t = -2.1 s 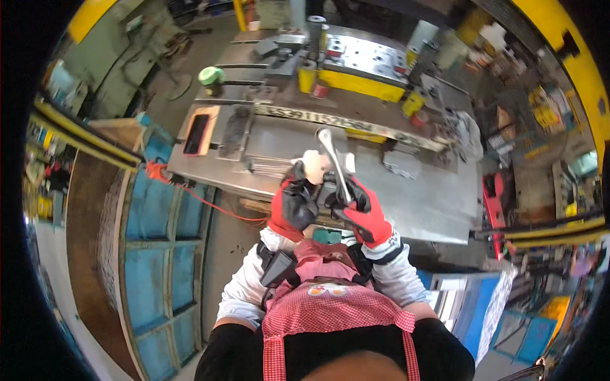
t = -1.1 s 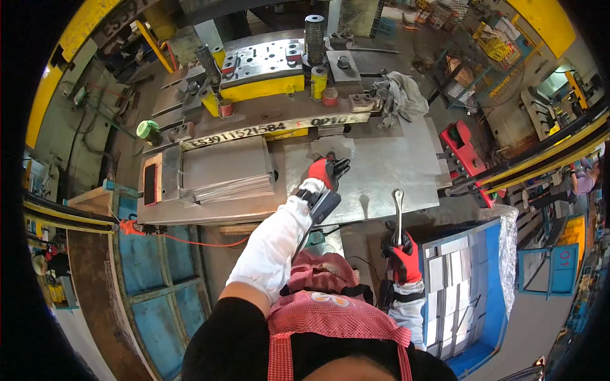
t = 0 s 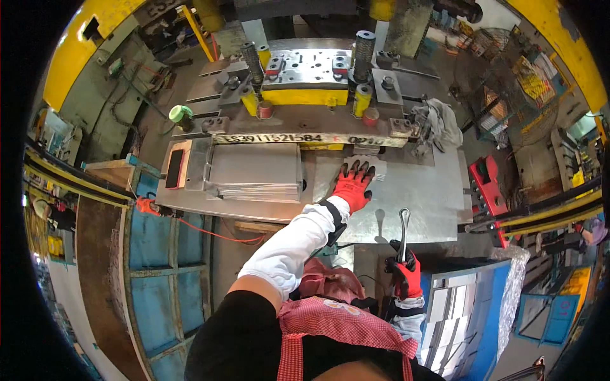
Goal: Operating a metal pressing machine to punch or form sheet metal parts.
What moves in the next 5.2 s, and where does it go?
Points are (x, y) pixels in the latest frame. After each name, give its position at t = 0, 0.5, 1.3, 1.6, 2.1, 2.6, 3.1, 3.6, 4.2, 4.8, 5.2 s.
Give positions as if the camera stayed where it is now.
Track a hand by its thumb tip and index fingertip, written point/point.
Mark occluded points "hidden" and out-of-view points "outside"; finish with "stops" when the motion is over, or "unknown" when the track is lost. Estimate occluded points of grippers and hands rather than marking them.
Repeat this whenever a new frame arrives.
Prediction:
metal magnetic pickup tool: (403, 236) (382, 236) (290, 226) (290, 235) (284, 228) (309, 182) (308, 154) (308, 176) (344, 174) (333, 136) (382, 155)
rectangular metal sheet: (256, 166) (256, 166) (256, 166) (256, 166) (256, 166) (256, 166) (256, 166) (256, 179) (317, 111) (307, 92) (306, 91)
left hand: (371, 193)/(372, 171) (356, 199)/(358, 174) (263, 218)/(265, 200) (264, 217)/(273, 206) (244, 197)/(267, 195) (234, 222)/(249, 214) (251, 229)/(265, 223) (260, 199)/(263, 198) (298, 106)/(306, 109) (294, 119)/(312, 118) (292, 116)/(306, 116)
right hand: (394, 262)/(397, 245) (383, 257)/(384, 240) (312, 259)/(301, 241) (313, 270)/(304, 253) (306, 267)/(296, 245) (329, 218)/(325, 188) (323, 172)/(329, 169) (327, 204)/(324, 186) (350, 223)/(354, 188) (345, 173)/(345, 167) (374, 190)/(378, 172)

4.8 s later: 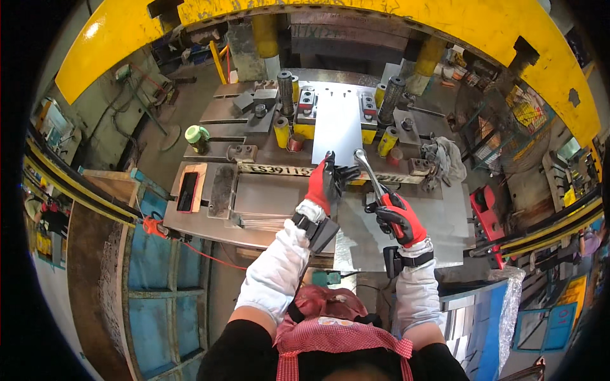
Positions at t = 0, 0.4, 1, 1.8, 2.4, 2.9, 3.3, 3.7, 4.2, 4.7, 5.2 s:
metal magnetic pickup tool: (371, 175) (408, 192) (434, 229) (431, 228) (438, 229) (437, 229) (444, 233) (400, 178) (384, 127) (404, 218) (416, 235)
rectangular metal sheet: (337, 129) (336, 128) (337, 126) (321, 124) (332, 126) (341, 127) (353, 129) (337, 128) (340, 132) (340, 128) (334, 114)
small notched metal plate: hidden hidden hidden hidden hidden hidden hidden hidden (358, 93) (385, 201) (384, 201)
left hand: (329, 155)/(343, 155) (324, 151)/(336, 152) (323, 149)/(330, 146) (316, 147)/(323, 148) (340, 159)/(336, 157) (317, 147)/(324, 148) (337, 143)/(347, 146) (324, 149)/(335, 150) (328, 152)/(339, 151) (329, 152)/(341, 151) (318, 131)/(323, 132)
right hand: (382, 209)/(380, 203) (401, 224)/(403, 207) (420, 243)/(421, 244) (422, 243)/(424, 242) (424, 243)/(426, 243) (421, 242)/(421, 241) (430, 246)/(431, 247) (400, 213)/(404, 194) (385, 154)/(385, 148) (403, 240)/(401, 233) (410, 257)/(411, 245)

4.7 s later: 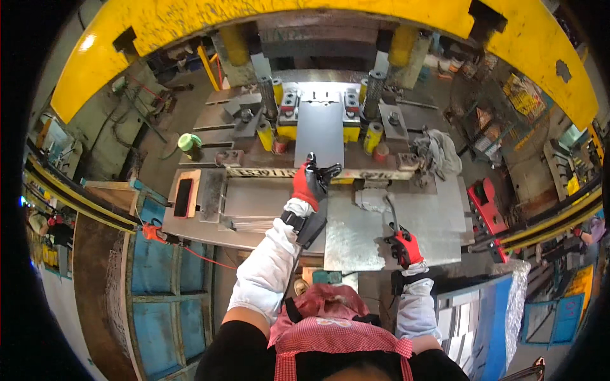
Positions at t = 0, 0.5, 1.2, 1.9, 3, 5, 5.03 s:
metal magnetic pickup tool: (394, 215) (408, 231) (427, 232) (428, 232) (427, 230) (354, 130) (347, 120)
rectangular metal sheet: (319, 129) (317, 114) stops
left hand: (310, 153)/(323, 151) (303, 133)/(309, 133) (271, 257)/(266, 239) (272, 254)/(267, 239) (270, 254)/(267, 240) (275, 259)/(267, 244) (276, 261)/(268, 247)
right hand: (394, 237)/(392, 230) (402, 255)/(403, 242) (417, 247)/(419, 247) (417, 246)/(419, 242) (416, 245)/(418, 243) (363, 171)/(364, 154) (356, 155)/(355, 142)

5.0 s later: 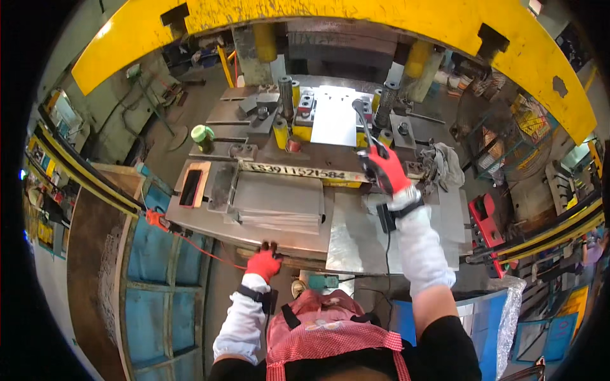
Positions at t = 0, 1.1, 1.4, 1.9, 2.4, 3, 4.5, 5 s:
metal magnetic pickup tool: (365, 125) (412, 217) (355, 223) (372, 158) (355, 130) (423, 236) (419, 234) (425, 237)
rectangular metal sheet: (335, 116) (308, 148) (319, 213) (348, 157) (336, 128) stops
left hand: (281, 256)/(274, 242) (276, 168)/(274, 156) (294, 178)/(302, 172) (293, 168)/(320, 172) (318, 159)/(335, 155) (315, 154)/(329, 155) (309, 151)/(320, 152) (332, 165)/(337, 160)
right hand: (370, 159)/(370, 147) (406, 248)/(414, 225) (378, 253)/(378, 221) (381, 187)/(376, 173) (357, 142)/(354, 138) (413, 253)/(422, 240) (408, 252)/(419, 241) (413, 253)/(423, 243)

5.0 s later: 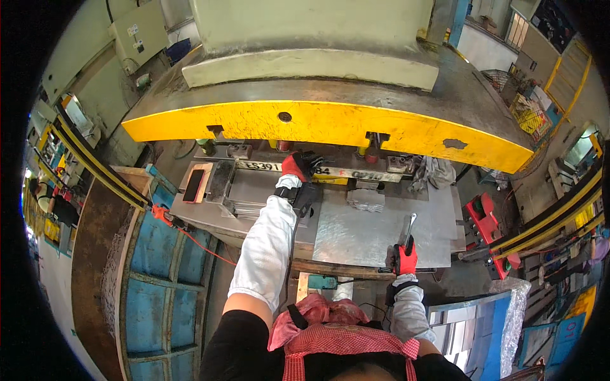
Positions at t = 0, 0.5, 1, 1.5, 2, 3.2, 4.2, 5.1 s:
metal magnetic pickup tool: (410, 231) (405, 229) (407, 230) (322, 112) (372, 202) (372, 215) (310, 188) (316, 255)
rectangular metal sheet: (310, 129) (311, 129) (314, 127) (313, 131) (270, 199) (120, 279) hidden hidden
rectangular metal sheet: (255, 187) (255, 187) (255, 187) (255, 187) (255, 187) (255, 187) (255, 187) (285, 194)
small notched metal plate: hidden hidden hidden (310, 104) (356, 183) hidden hidden (361, 198)
left hand: (312, 163)/(316, 158) (292, 149)/(300, 150) (291, 150)/(301, 151) (298, 161)/(310, 159) (238, 232)/(246, 229) (140, 308)/(141, 300) (274, 243)/(281, 242) (273, 219)/(275, 214)
right hand: (398, 247)/(409, 237) (394, 246)/(405, 234) (393, 246)/(402, 237) (326, 135)/(325, 131) (375, 225)/(375, 211) (387, 232)/(386, 226) (320, 204)/(320, 199) (337, 277)/(329, 262)

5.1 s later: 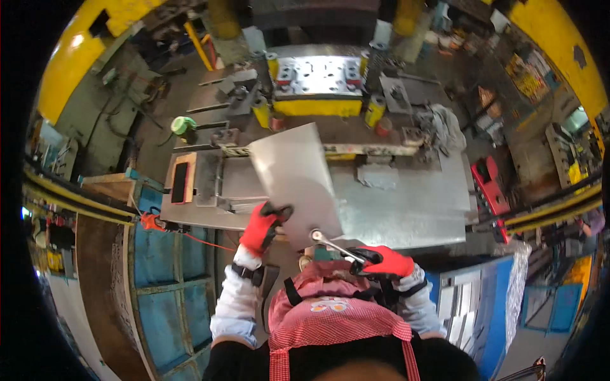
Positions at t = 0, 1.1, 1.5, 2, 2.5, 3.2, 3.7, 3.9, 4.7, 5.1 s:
metal magnetic pickup tool: (337, 248) (340, 136) (418, 198) (430, 206) (428, 205) stops
rectangular metal sheet: (296, 184) (318, 98) (319, 98) (323, 97) (318, 98) (316, 100) (314, 99) (315, 97) (312, 98) (310, 98)
left hand: (283, 213)/(285, 206) (309, 124)/(327, 120) (314, 124)/(323, 118) (312, 123)/(319, 117) (307, 122)/(315, 120) (315, 126)/(315, 122) (302, 121)/(312, 120) (302, 120)/(313, 118) (321, 134)/(311, 131) (300, 118)/(311, 118)
right hand: (364, 271)/(352, 254) (355, 170)/(350, 160) (414, 222)/(415, 207) (423, 219)/(422, 217) stops

